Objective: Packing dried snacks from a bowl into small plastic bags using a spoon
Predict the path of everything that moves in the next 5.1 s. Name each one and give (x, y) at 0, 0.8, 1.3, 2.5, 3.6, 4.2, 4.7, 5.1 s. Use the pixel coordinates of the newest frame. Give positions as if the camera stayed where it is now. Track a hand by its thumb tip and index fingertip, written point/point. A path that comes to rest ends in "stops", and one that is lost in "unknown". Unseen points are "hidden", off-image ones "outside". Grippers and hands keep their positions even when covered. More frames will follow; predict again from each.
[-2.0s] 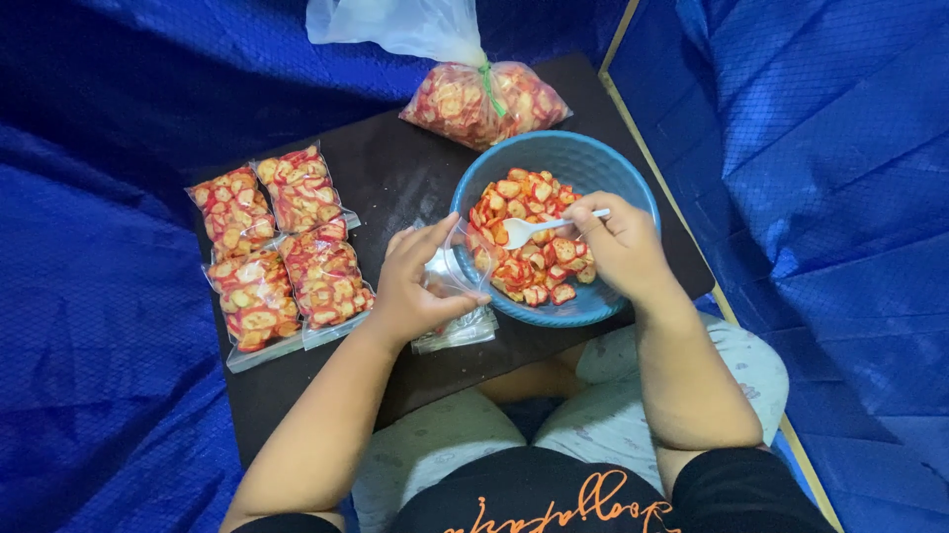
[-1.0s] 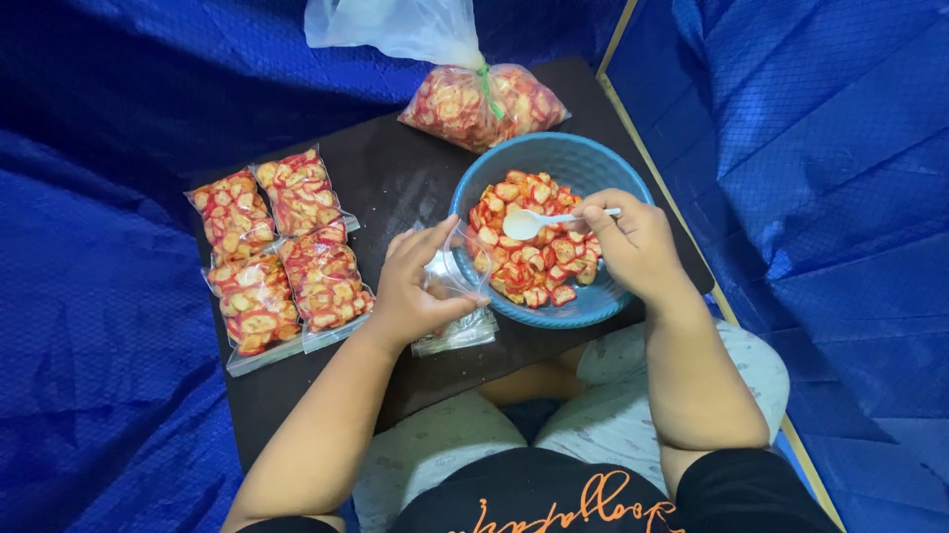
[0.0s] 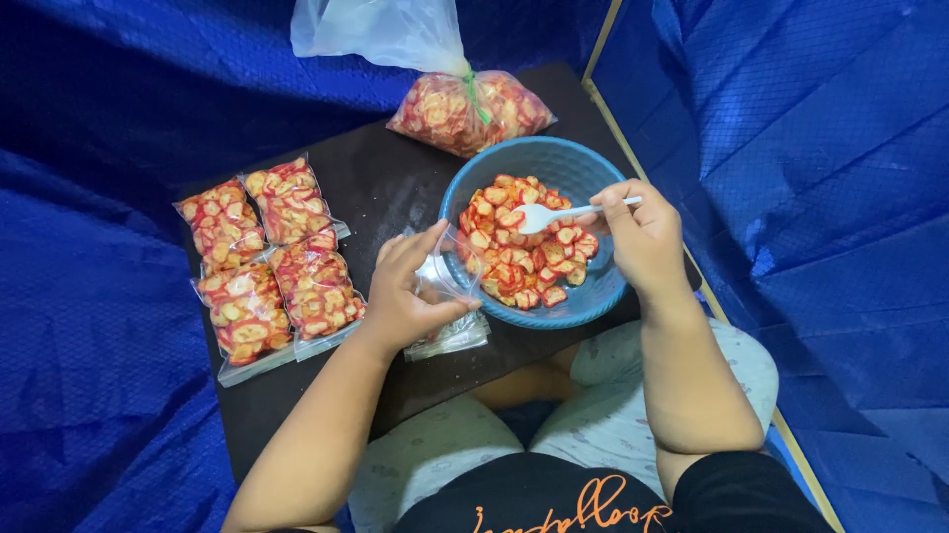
white plastic spoon: (571, 212) (561, 213) (557, 219) (525, 259) (569, 222) (530, 233) (547, 237) (568, 217)
right hand: (610, 191)/(595, 201) (605, 212)/(590, 219) (591, 197)/(577, 207) (572, 266)/(557, 273) (604, 202)/(589, 214) (579, 242)/(563, 246) (570, 234)/(566, 238) (617, 202)/(602, 212)

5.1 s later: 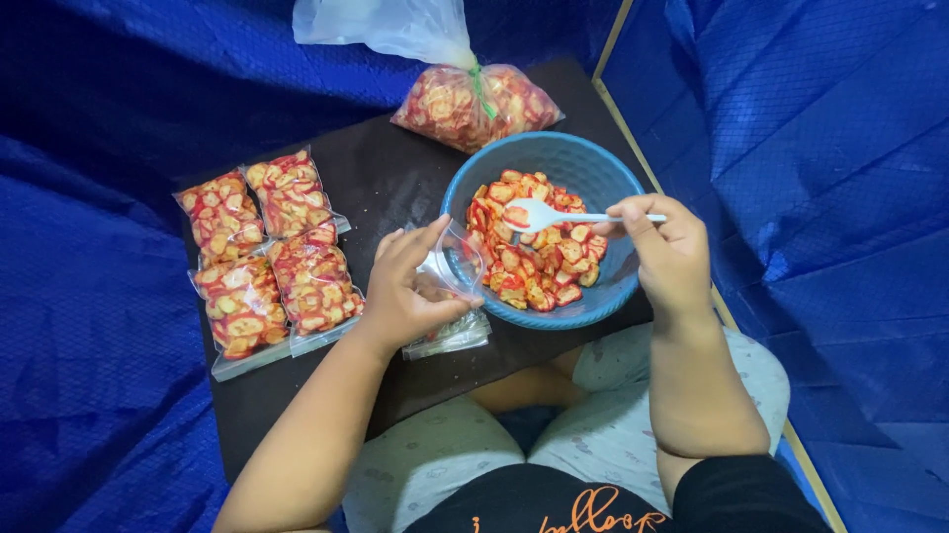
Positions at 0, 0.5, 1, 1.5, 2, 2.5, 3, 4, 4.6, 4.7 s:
white plastic spoon: (575, 218) (562, 206) (585, 211) (573, 243) (578, 225) (557, 231) (562, 237) (579, 217) (558, 241) (556, 242)
right hand: (626, 203)/(611, 213) (587, 232)/(580, 226) (612, 216)/(608, 219) (596, 231)/(595, 239) (621, 211)/(613, 222) (615, 239)/(601, 240) (578, 241)/(581, 240) (629, 205)/(616, 216) (587, 240)/(585, 238) (584, 246)/(581, 242)

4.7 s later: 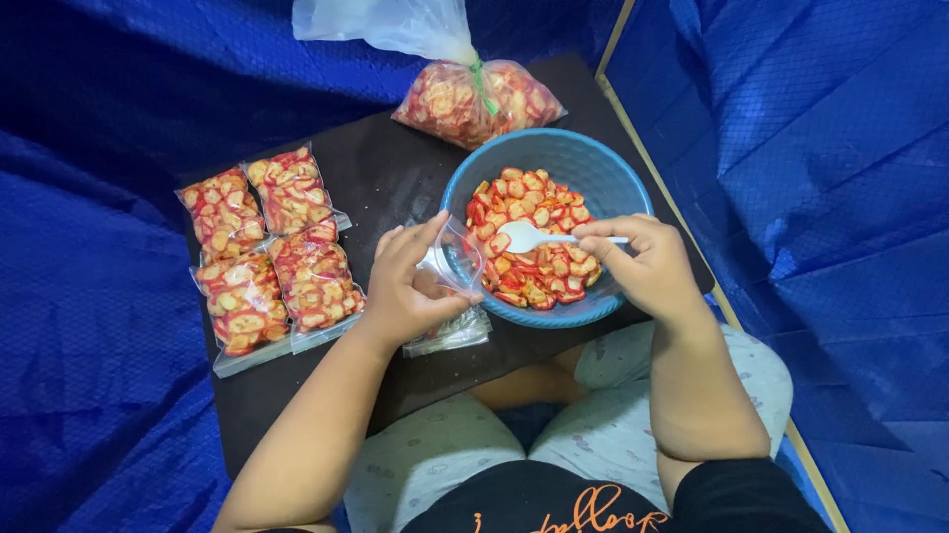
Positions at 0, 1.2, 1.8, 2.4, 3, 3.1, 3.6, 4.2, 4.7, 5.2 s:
white plastic spoon: (558, 238) (546, 237) (619, 218) (587, 254) (584, 226) (597, 217) (580, 240) (536, 259) (572, 217) (536, 234)
right hand: (586, 242)/(582, 238) (579, 244)/(578, 240) (645, 207)/(639, 212) (628, 224)/(614, 242) (617, 226)/(608, 233) (638, 216)/(624, 225) (615, 236)/(610, 243) (554, 266)/(546, 264) (628, 210)/(613, 216) (592, 256)/(579, 255)

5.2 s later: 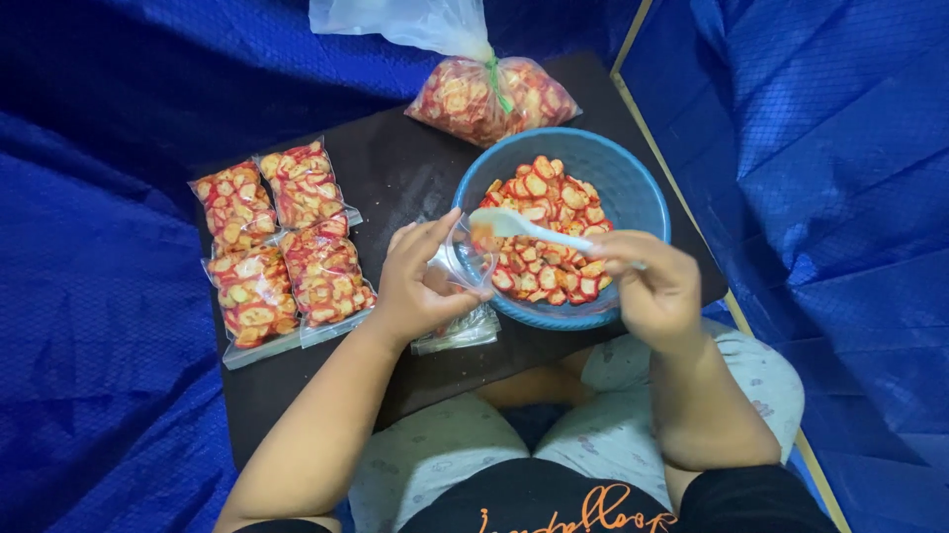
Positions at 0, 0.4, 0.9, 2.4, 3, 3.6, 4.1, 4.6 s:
white plastic spoon: (549, 235) (584, 253) (550, 233) (557, 258) (570, 219) (576, 206) (570, 236) (563, 237)
right hand: (605, 258)/(591, 257) (607, 235)/(601, 249) (573, 245)/(564, 240) (584, 253)/(579, 254) (618, 223)/(601, 223) (632, 232)/(611, 227) (612, 239)/(598, 242) (592, 245)/(579, 242)

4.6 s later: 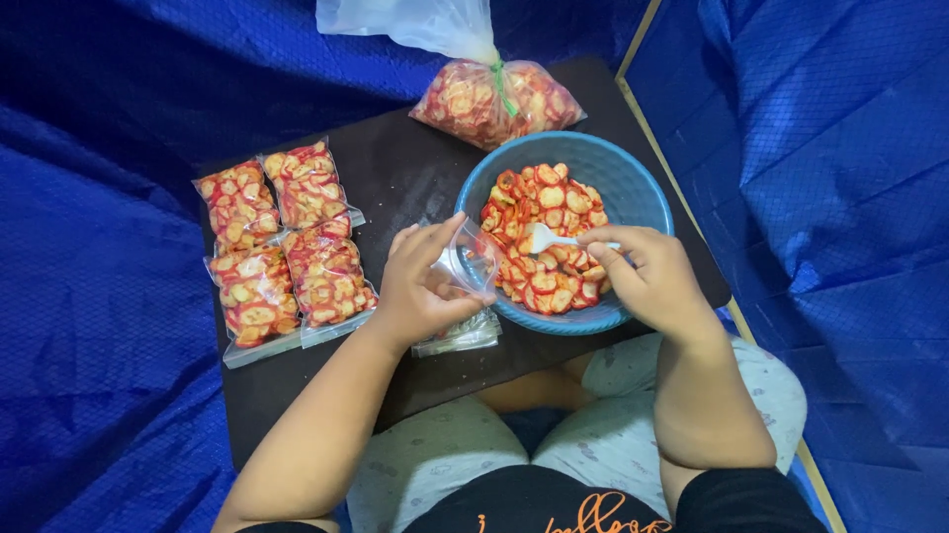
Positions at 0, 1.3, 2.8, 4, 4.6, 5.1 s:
white plastic spoon: (568, 241) (576, 214) (572, 197) (578, 218) (570, 214) (578, 224)
right hand: (597, 250)/(583, 247) (629, 241)/(611, 234) (599, 239)/(579, 226) (618, 221)/(608, 217) (606, 206)/(593, 202) (633, 212)/(625, 207)

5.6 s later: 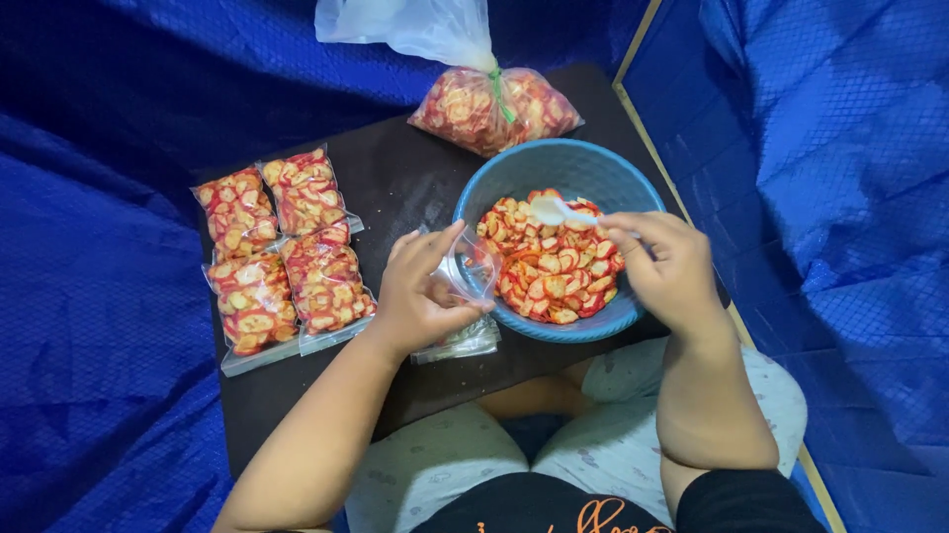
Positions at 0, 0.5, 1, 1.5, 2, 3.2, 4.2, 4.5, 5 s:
white plastic spoon: (578, 218) (567, 223) (574, 228) (592, 202) (575, 210) (574, 206) (567, 232) (574, 206) (565, 227)
small clear plastic bag: (463, 268) (463, 268) (463, 267) (465, 268) (464, 268) (442, 256) (456, 260) stops
left hand: (492, 313)/(463, 221) (492, 313)/(462, 222) (493, 312)/(462, 220) (493, 316)/(464, 223) (494, 313)/(463, 222) (478, 288)/(424, 208) (482, 300)/(443, 213) stops

